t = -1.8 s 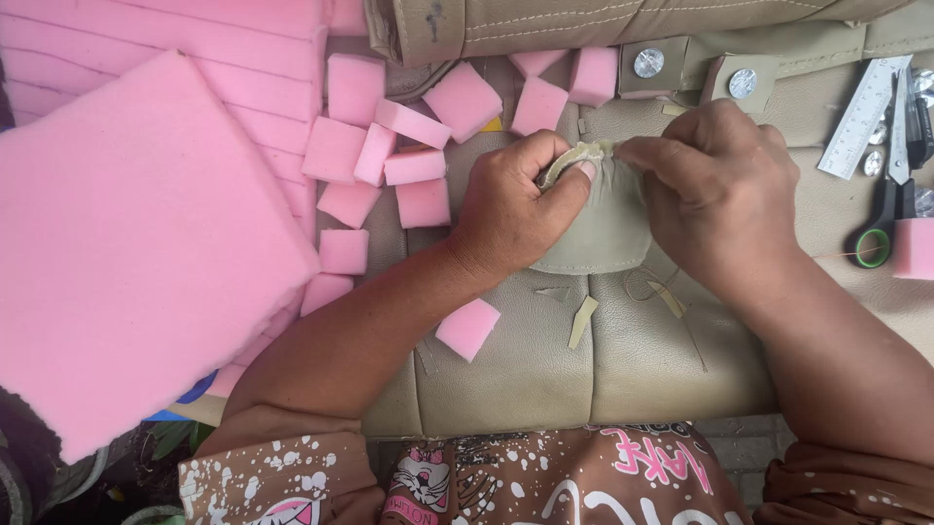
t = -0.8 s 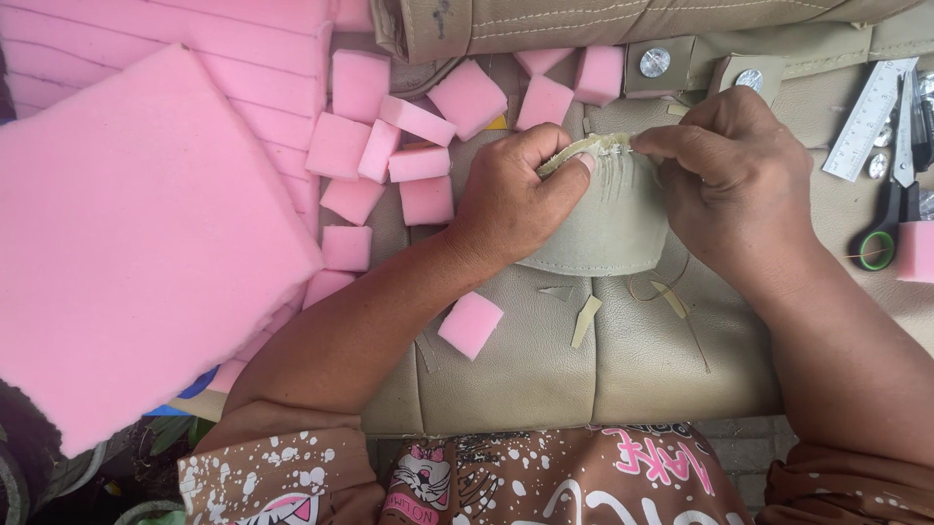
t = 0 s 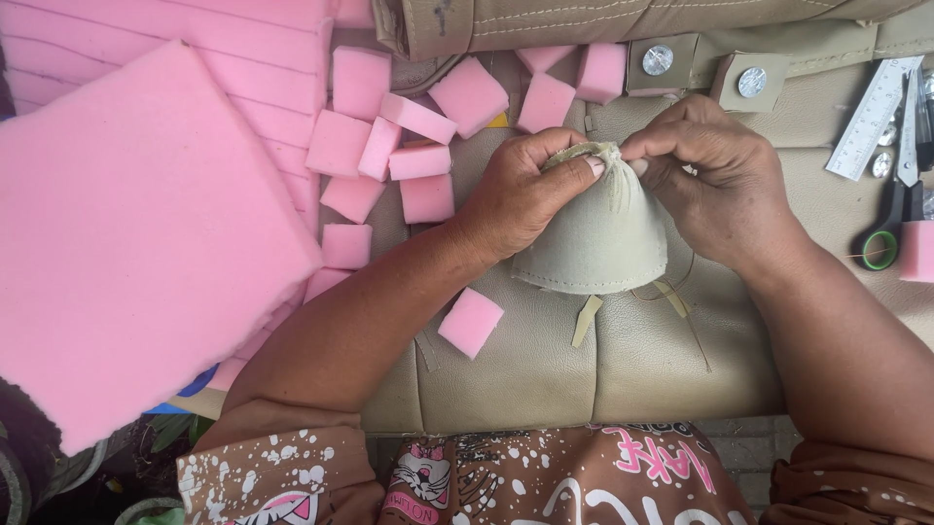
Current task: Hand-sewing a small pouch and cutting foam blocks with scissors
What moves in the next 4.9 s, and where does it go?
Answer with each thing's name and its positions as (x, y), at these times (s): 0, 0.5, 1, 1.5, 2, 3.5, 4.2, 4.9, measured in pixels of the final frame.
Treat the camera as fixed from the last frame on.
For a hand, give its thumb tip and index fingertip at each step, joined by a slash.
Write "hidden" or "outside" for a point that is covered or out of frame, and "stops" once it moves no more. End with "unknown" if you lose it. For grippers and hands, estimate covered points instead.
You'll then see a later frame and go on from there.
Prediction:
beige fabric pouch: (598, 229) (606, 207) (603, 212) (597, 220) (601, 203) (603, 198) (589, 216) (594, 225)
sewing needle with thread: (620, 156) (628, 136) (616, 141) (616, 146) (622, 135) (624, 133) (612, 145) hidden
left hand: (598, 164)/(597, 177) (575, 162)/(558, 176) (573, 166)/(556, 183) (590, 157)/(579, 173) (572, 152)/(557, 168) (570, 158)/(571, 159) (586, 149)/(583, 162) (595, 144)/(571, 168)
right hand: (631, 153)/(623, 154) (667, 139)/(642, 132) (664, 145)/(631, 142) (624, 151)/(618, 145) (665, 141)/(635, 132) (662, 143)/(636, 132) (619, 151)/(617, 145) (646, 135)/(651, 119)

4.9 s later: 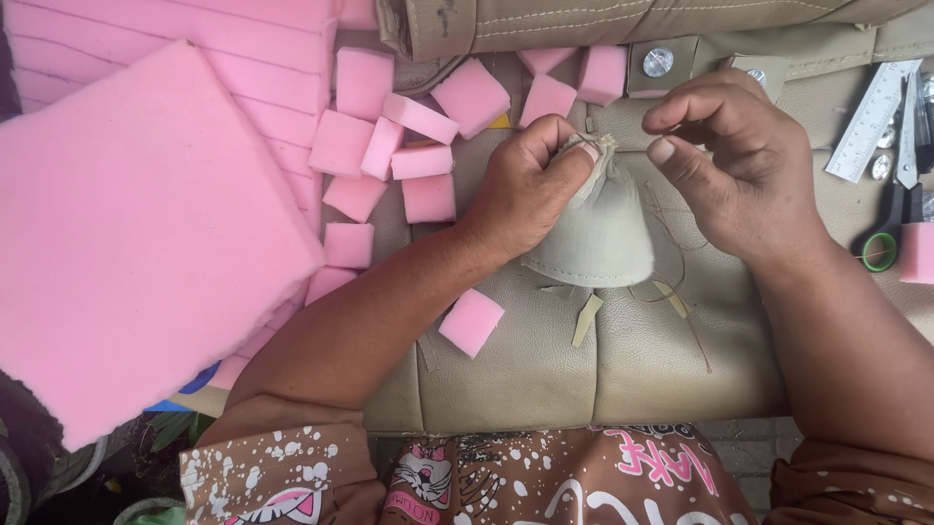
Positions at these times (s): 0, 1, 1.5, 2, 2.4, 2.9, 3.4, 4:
beige fabric pouch: (598, 226) (600, 233) (587, 213) (581, 182) (602, 196) (623, 152) (633, 119) (593, 192)
sewing needle with thread: hidden (694, 108) (712, 113) (726, 117) (705, 97) (683, 75) outside (614, 159)
left hand: (600, 146)/(575, 170) (607, 178)/(611, 162) (572, 161)/(576, 147) (563, 127)/(574, 96) (572, 144)/(575, 85) (585, 104)/(586, 68) (577, 81)/(573, 67) (560, 143)/(565, 123)
right hand: (651, 138)/(656, 122) (736, 132)/(716, 108) (842, 142)/(826, 132) (731, 141)/(735, 137) (624, 166)/(633, 150) (632, 128)/(657, 97) (736, 46)/(716, 21) (642, 146)/(633, 141)

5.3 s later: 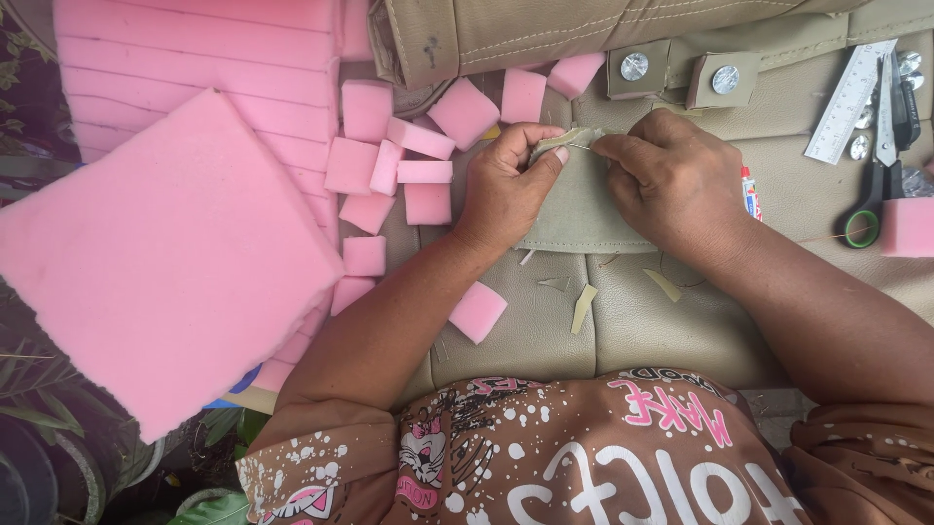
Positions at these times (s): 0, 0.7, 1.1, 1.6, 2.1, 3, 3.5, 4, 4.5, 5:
beige fabric pouch: (581, 200) (582, 213) (579, 219) (581, 209) (582, 213) (593, 212) (587, 201) (587, 212) (592, 210) (591, 218)
left hand: (559, 153)/(562, 135) (558, 154)/(563, 151) (566, 155)/(575, 153) (554, 153)/(562, 147) (559, 163)/(573, 154) (562, 153)/(576, 147) (549, 150)/(563, 142) (566, 162)/(575, 160) stops
right hand: (623, 151)/(606, 147) (614, 145)/(599, 148) (596, 148)/(583, 153) (627, 143)/(590, 144) (613, 157)/(593, 159) (617, 142)/(595, 146) (612, 136)/(596, 142) (616, 159)/(602, 161) (613, 142)/(597, 148) (593, 164)/(596, 162)

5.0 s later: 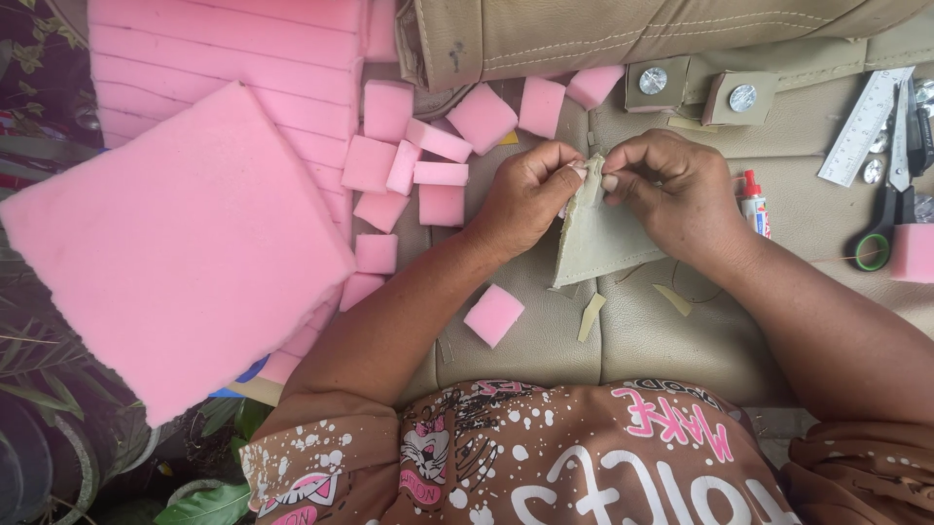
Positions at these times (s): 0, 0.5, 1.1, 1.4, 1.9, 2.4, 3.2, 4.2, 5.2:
beige fabric pouch: (601, 226) (598, 208) (636, 252) (626, 249) (612, 251) (621, 263) (612, 227) (587, 207) (573, 206)
sewing needle with thread: (598, 174) (586, 156) (677, 146) (651, 161) (614, 181) (703, 127) hidden (687, 109) (613, 163)
left hand: (579, 165)/(586, 170) (586, 154)/(584, 162) (607, 222)/(597, 216) (596, 209)/(587, 202) (595, 194)/(598, 187) (600, 210)/(597, 203) (593, 167)/(593, 132) (582, 172)/(579, 136) (587, 165)/(576, 151)
right hand: (607, 173)/(610, 171) (619, 171)/(628, 161) (687, 116)/(692, 135) (919, 26)/(921, 42) (621, 191)/(599, 172) (707, 115)/(711, 121) (627, 174)/(636, 166) (682, 140)/(655, 119) (634, 165)/(623, 154)

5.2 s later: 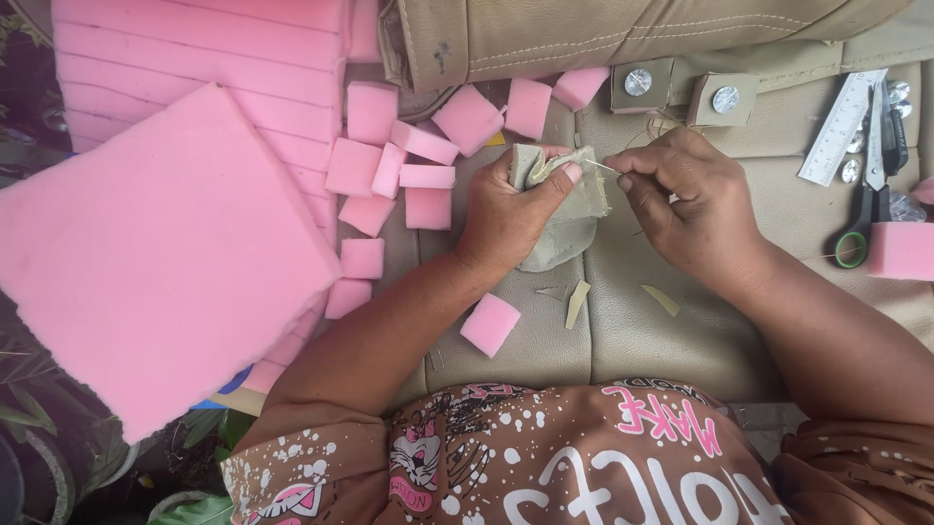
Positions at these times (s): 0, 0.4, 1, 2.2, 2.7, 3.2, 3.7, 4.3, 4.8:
beige fabric pouch: (562, 209) (564, 211) (566, 204) (570, 213) (571, 214) (578, 231) (576, 221) (581, 229) (579, 214)
left hand: (575, 168)/(565, 154) (576, 173)/(571, 154) (569, 174)/(572, 160) (562, 177)/(562, 177) (573, 177)/(569, 179) (571, 177)/(576, 163) (569, 179)/(562, 179) (573, 173)/(580, 170) (566, 166)/(569, 169)
right hand: (623, 168)/(611, 158) (628, 164)/(615, 166) (631, 160)/(615, 164) (641, 154)/(612, 160) (634, 168)/(601, 160) (611, 164)/(599, 165) (633, 149)/(618, 162) (621, 165)/(606, 165) (644, 152)/(618, 155)

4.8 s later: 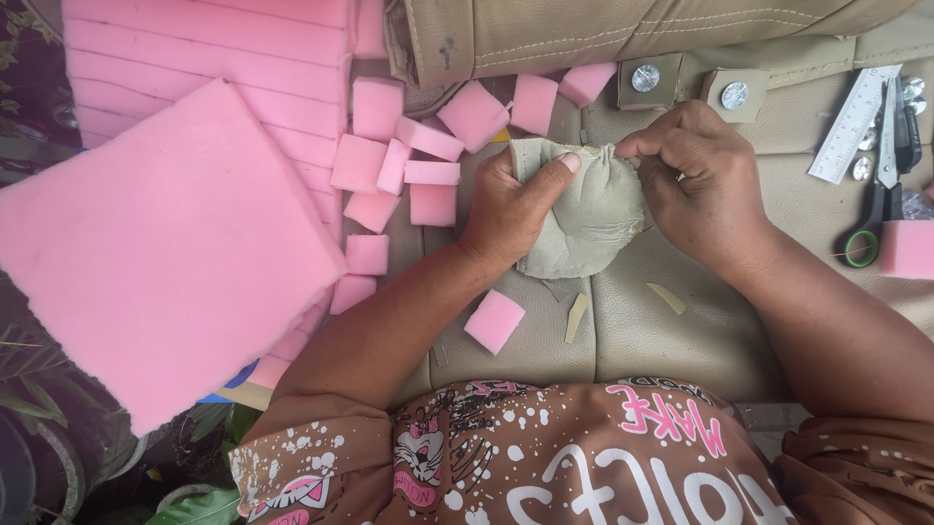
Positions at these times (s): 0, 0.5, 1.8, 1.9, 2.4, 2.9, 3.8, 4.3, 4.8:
beige fabric pouch: (584, 211) (581, 223) (592, 225) (596, 223) (592, 234) (589, 228) (589, 259) (593, 259) (589, 249)
sewing needle with thread: (614, 150) (600, 165) (606, 162) (609, 162) (610, 168) (614, 173) (596, 182) (717, 138) (608, 197)
left hand: (571, 162)/(574, 166) (579, 171)/(577, 180) (588, 174)/(594, 162) (584, 171)/(590, 154) (579, 165)/(577, 163) (573, 161)/(570, 163) (603, 206)/(593, 205) (611, 215)/(607, 204) (598, 205)/(602, 170)
right hand: (649, 149)/(623, 151) (637, 169)/(615, 163) (630, 158)/(619, 163) (632, 156)/(616, 157) (617, 160)/(610, 159) (615, 179)/(610, 169) (601, 177)/(609, 174) (772, 72)/(759, 86) (609, 213)/(605, 186)

